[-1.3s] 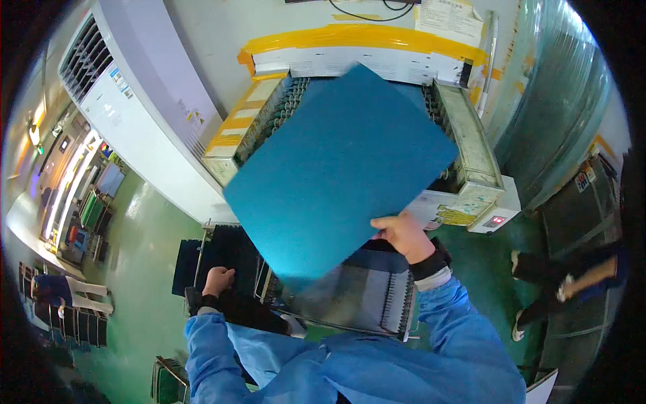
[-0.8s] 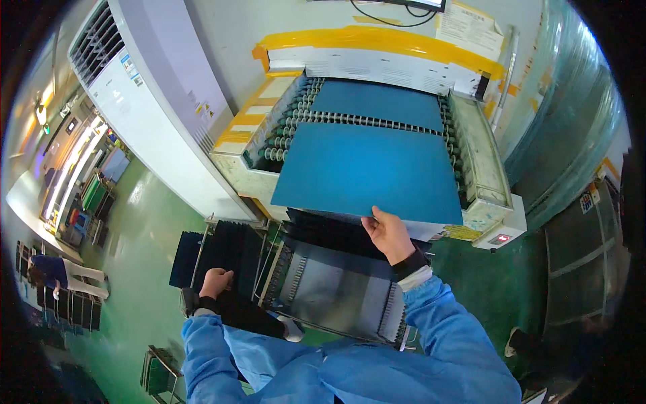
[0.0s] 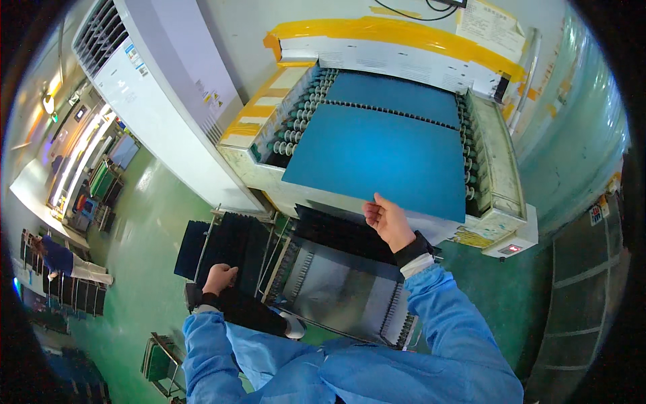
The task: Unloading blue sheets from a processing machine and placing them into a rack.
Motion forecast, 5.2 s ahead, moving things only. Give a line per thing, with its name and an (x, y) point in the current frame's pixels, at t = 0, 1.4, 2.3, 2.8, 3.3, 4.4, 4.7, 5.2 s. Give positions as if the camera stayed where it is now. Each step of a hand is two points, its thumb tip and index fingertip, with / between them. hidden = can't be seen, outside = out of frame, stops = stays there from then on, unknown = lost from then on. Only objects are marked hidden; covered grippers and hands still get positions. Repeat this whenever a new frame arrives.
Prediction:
blue rectangular sheet: (382, 157) (354, 157) stops
left hand: (236, 269)/(234, 276) (238, 269)/(235, 277) (244, 264)/(240, 270) stops
right hand: (378, 194)/(371, 202) (358, 242)/(360, 239) (355, 264)/(353, 251) (362, 259)/(369, 254) stops

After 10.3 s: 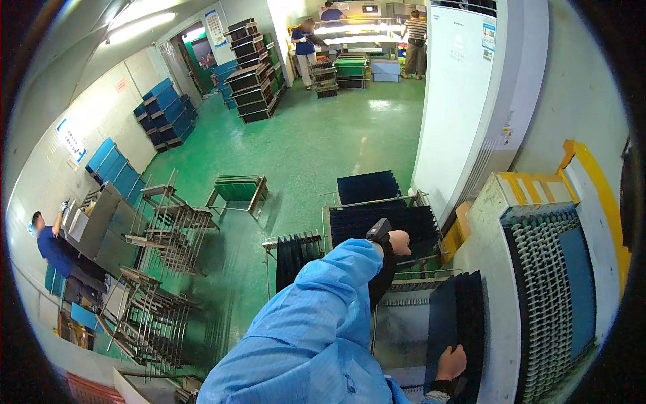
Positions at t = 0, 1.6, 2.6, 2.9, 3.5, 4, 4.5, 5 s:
blue rectangular sheet: (442, 326) (442, 326) (464, 323) (525, 326) (561, 307) (564, 297) stops
right hand: (450, 348)/(456, 350) (451, 350)/(456, 352) (468, 352)/(474, 353) (517, 367)/(521, 364) (536, 337)/(536, 336) (532, 325)/(526, 320) (470, 339)/(472, 336) (451, 344)/(462, 337)

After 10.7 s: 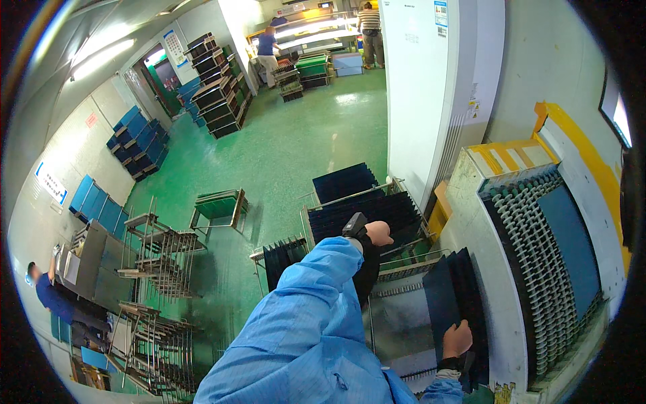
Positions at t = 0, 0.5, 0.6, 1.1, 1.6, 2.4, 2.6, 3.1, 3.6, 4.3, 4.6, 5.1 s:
blue rectangular sheet: (441, 305) (441, 305) (441, 305) (439, 311) (484, 303) (543, 285) (550, 282) (558, 264) stops
right hand: (456, 327)/(461, 327) (458, 325)/(463, 326) (458, 325)/(463, 326) (451, 331)/(455, 329) (509, 340)/(518, 336) (519, 319)/(518, 317) (525, 311)/(518, 306) (533, 305)/(540, 302) (526, 297)/(538, 289) (485, 314)/(494, 304) (454, 328)/(466, 319) (456, 336)/(461, 335)

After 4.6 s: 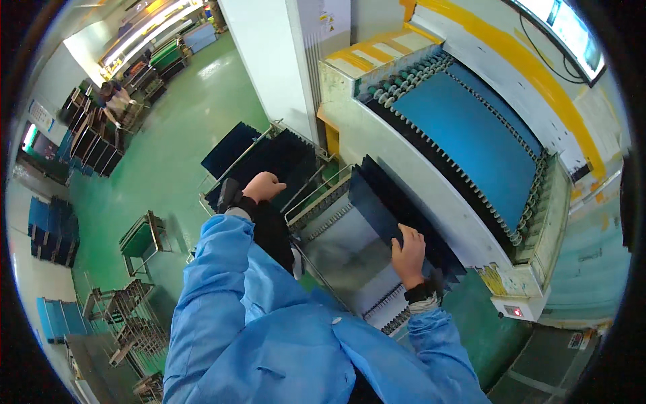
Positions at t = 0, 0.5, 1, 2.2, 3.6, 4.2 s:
right hand: (396, 239)/(402, 225) (405, 242)/(410, 239) stops

